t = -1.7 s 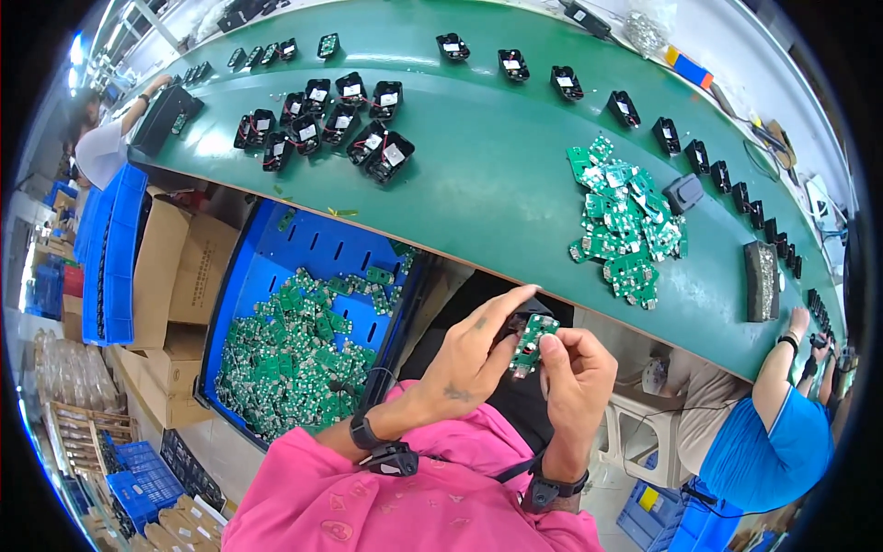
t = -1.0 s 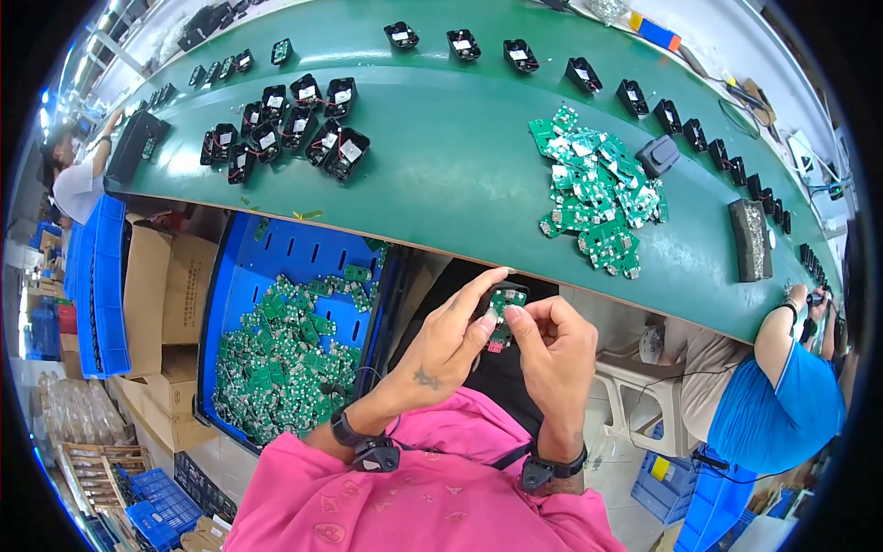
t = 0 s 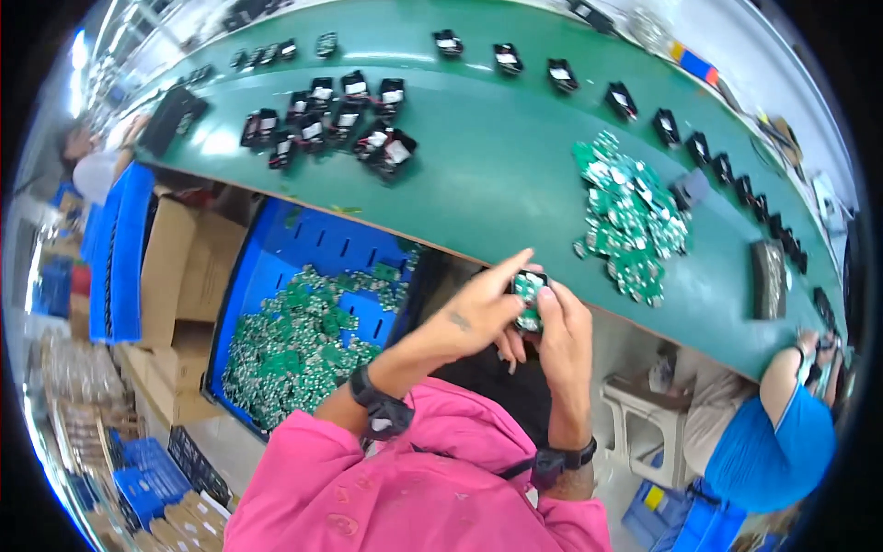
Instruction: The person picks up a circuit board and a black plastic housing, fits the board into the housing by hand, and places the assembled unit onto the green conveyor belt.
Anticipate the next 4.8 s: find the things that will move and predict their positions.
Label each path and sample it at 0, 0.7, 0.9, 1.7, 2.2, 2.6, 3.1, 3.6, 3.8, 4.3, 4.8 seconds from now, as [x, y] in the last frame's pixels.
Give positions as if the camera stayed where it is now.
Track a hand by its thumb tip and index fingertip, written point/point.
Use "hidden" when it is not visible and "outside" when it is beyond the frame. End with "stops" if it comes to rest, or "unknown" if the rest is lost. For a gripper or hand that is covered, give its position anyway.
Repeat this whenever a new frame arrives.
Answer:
black plastic housing: [528, 294] [532, 276] [529, 275] [539, 274] [474, 182] [342, 28] stops
green circuit board: [528, 298] [529, 274] [528, 274] [545, 274] [498, 183] [361, 38] [352, 28] stops
black plastic housing: [287, 50] [287, 50] [287, 50] [287, 50] [287, 50] [287, 50] [263, 50] [243, 51] [346, 36] [527, 209] [529, 186]
green circuit board: hidden hidden hidden hidden hidden hidden hidden hidden hidden [627, 192] [557, 266]
left hand: [521, 302]/[529, 257] [511, 269]/[535, 260] [508, 266]/[531, 258] [542, 288]/[537, 238] [530, 210]/[512, 183] [381, 47]/[357, 52] [328, 23]/[304, 35] [272, 63]/[258, 66] [341, 60]/[329, 62] [533, 237]/[503, 202] [550, 242]/[557, 233]
right hand: [546, 293]/[532, 285] [555, 266]/[527, 284] [553, 263]/[527, 282] [564, 280]/[562, 255] [510, 221]/[547, 174] [480, 214]/[490, 190] [482, 213]/[488, 201] [453, 220]/[464, 204] [464, 209]/[475, 198] [640, 196]/[634, 175] [578, 259]/[572, 243]

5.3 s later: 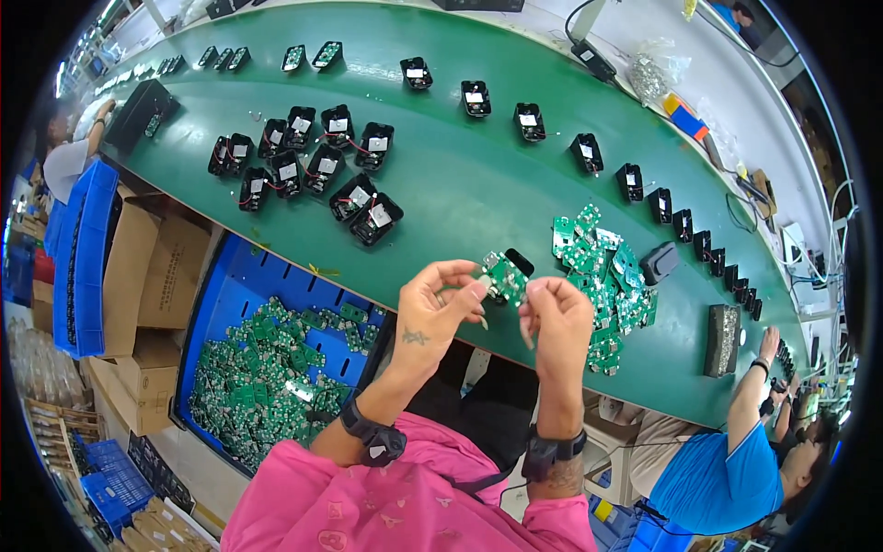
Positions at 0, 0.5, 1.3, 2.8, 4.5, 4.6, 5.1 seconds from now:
black plastic housing: [512, 270] [512, 270] [516, 278] [520, 345] [522, 398] [523, 396] [530, 394]
green circuit board: [504, 279] [499, 264] [503, 284] [506, 349] [508, 407] [507, 403] [514, 388]
left hand: [481, 286]/[475, 273] [454, 283]/[460, 280] [499, 293]/[516, 257] [490, 353]/[511, 298] [495, 408]/[511, 348] [494, 404]/[510, 348] [490, 399]/[512, 341]
right hand: [537, 280]/[530, 289] [523, 260]/[520, 268] [523, 286]/[527, 287] [516, 355]/[524, 354] [525, 398]/[521, 402] [524, 395]/[521, 399] [526, 382]/[525, 386]

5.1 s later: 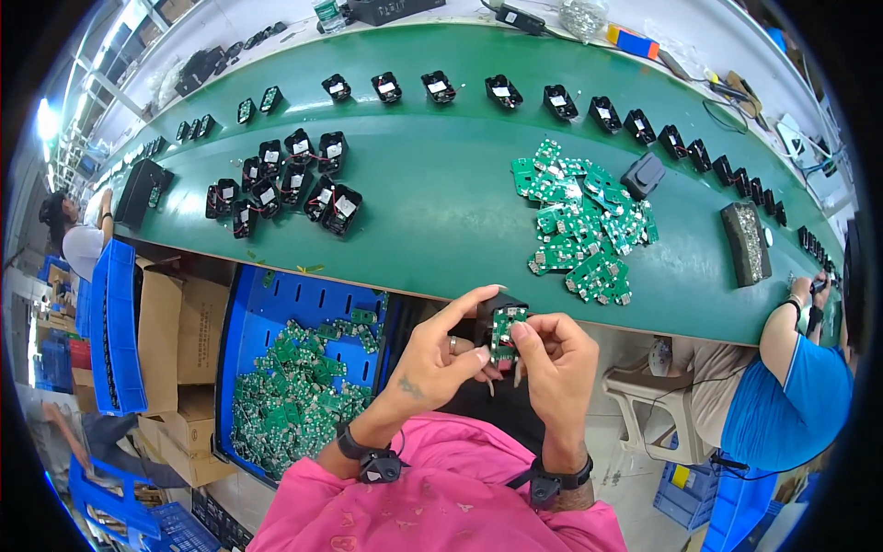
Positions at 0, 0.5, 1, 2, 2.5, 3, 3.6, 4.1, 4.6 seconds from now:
black plastic housing: [501, 320] [508, 320] [532, 327] [472, 278] [458, 275] [302, 351] [349, 295] [432, 311] [433, 250]
green circuit board: [506, 334] [507, 323] [527, 325] [471, 275] [451, 277] [297, 353] [343, 294] [429, 312] [431, 247]
left hand: [483, 351]/[490, 285] [493, 335]/[495, 285] [508, 336]/[505, 289] [462, 277]/[485, 257] [454, 321]/[432, 253] [286, 358]/[262, 330] [295, 320]/[310, 283] [406, 352]/[390, 270] [425, 273]/[415, 207]
right hand: [517, 325]/[520, 330] [520, 318]/[519, 295] [538, 328]/[532, 304] [485, 273]/[479, 283] [451, 280]/[439, 275] [390, 355]/[406, 346] [401, 360]/[421, 345] [434, 331]/[419, 279] [422, 285]/[442, 218]

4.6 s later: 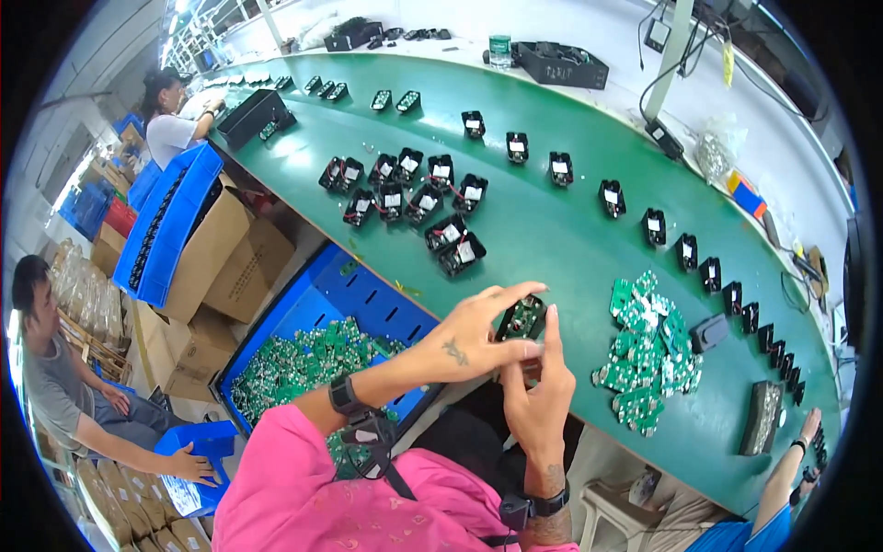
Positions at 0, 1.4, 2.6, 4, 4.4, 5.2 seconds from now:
black plastic housing: [521, 323] [427, 104] stops
green circuit board: [521, 320] [426, 101] stops
black plastic housing: [473, 124] [506, 165] [576, 333] [576, 333] [576, 333] [587, 329]
green circuit board: hidden hidden [639, 318] [569, 367] [575, 346] [574, 337]
left hand: [521, 348]/[536, 288] [502, 185]/[510, 149] [542, 386]/[547, 364] [555, 370]/[560, 340] [565, 358]/[566, 349] [576, 335]/[594, 315]
right hand: [512, 356]/[555, 309] [620, 363]/[639, 351] [645, 328]/[650, 319] [584, 373]/[590, 361] [583, 351]/[592, 340] [589, 345]/[606, 334]

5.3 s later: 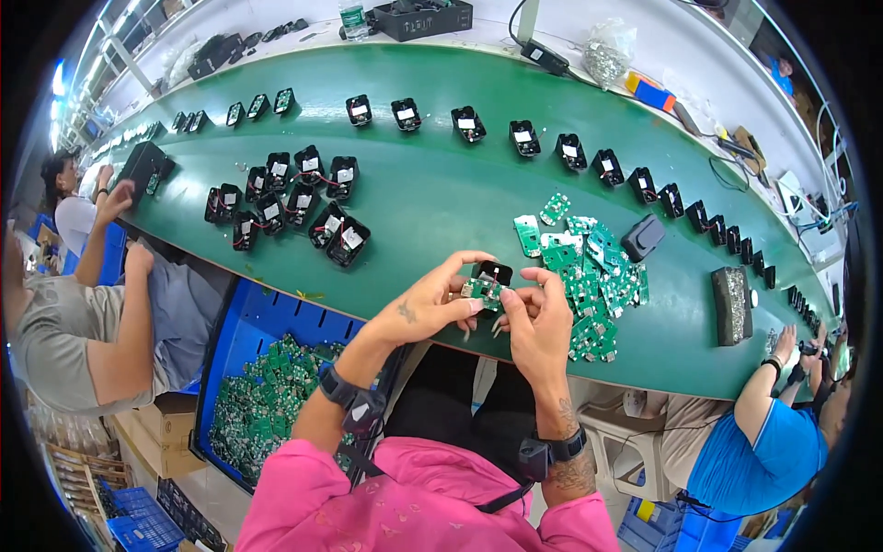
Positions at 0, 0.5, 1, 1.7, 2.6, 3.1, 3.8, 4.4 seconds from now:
black plastic housing: [490, 282] [482, 311] [473, 336] [481, 336] [487, 342] [479, 339] [489, 379] [483, 378]
green circuit board: [486, 291] [474, 325] [467, 351] [483, 359] [483, 366] [482, 360] [489, 392] [486, 414]
left hand: [482, 305]/[494, 264] [477, 341]/[485, 292] [472, 363]/[470, 316] [472, 376]/[476, 324] [475, 377]/[485, 321] [474, 377]/[479, 323] [464, 366]/[495, 353] [457, 362]/[485, 341]
right hand: [505, 293]/[522, 276] [495, 325]/[498, 319] [483, 353]/[485, 352] [495, 374]/[495, 372] [501, 376]/[500, 371] [493, 369]/[495, 366] [506, 398]/[517, 399] [517, 396]/[510, 408]

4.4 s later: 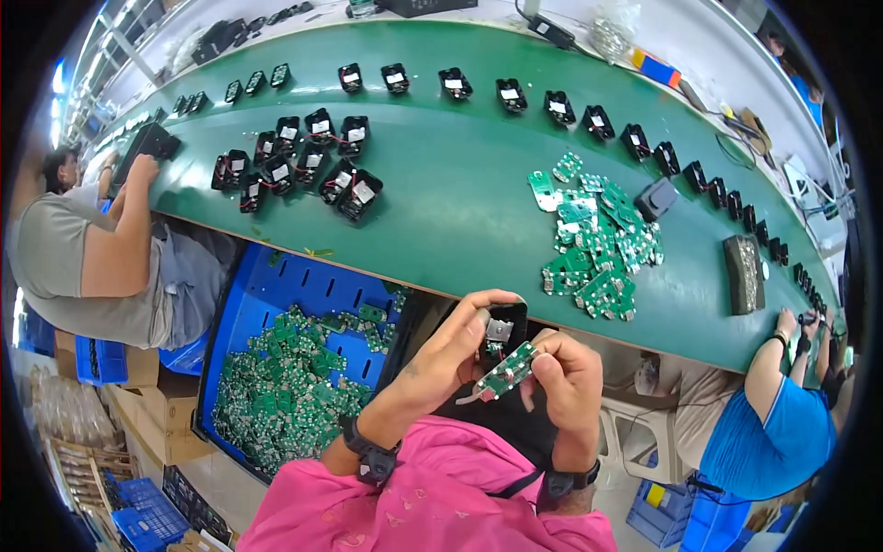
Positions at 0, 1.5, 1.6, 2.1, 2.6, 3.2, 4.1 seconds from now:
black plastic housing: [502, 333] [523, 333] [524, 329] [526, 330] [526, 328] [522, 335] [507, 332]
green circuit board: [506, 371] [525, 340] [526, 336] [526, 337] [524, 332] [520, 338] [505, 335]
left hand: [476, 311]/[502, 295] [513, 358]/[527, 301] [515, 353]/[522, 301] [516, 340]/[520, 295] [515, 335]/[518, 294] [506, 348]/[511, 288] [485, 350]/[504, 283]
right hand: [540, 349]/[530, 365] [538, 329]/[543, 343] [538, 328]/[545, 343] [535, 328]/[538, 301] [536, 325]/[541, 304] [533, 326]/[533, 300] [522, 343]/[514, 297]

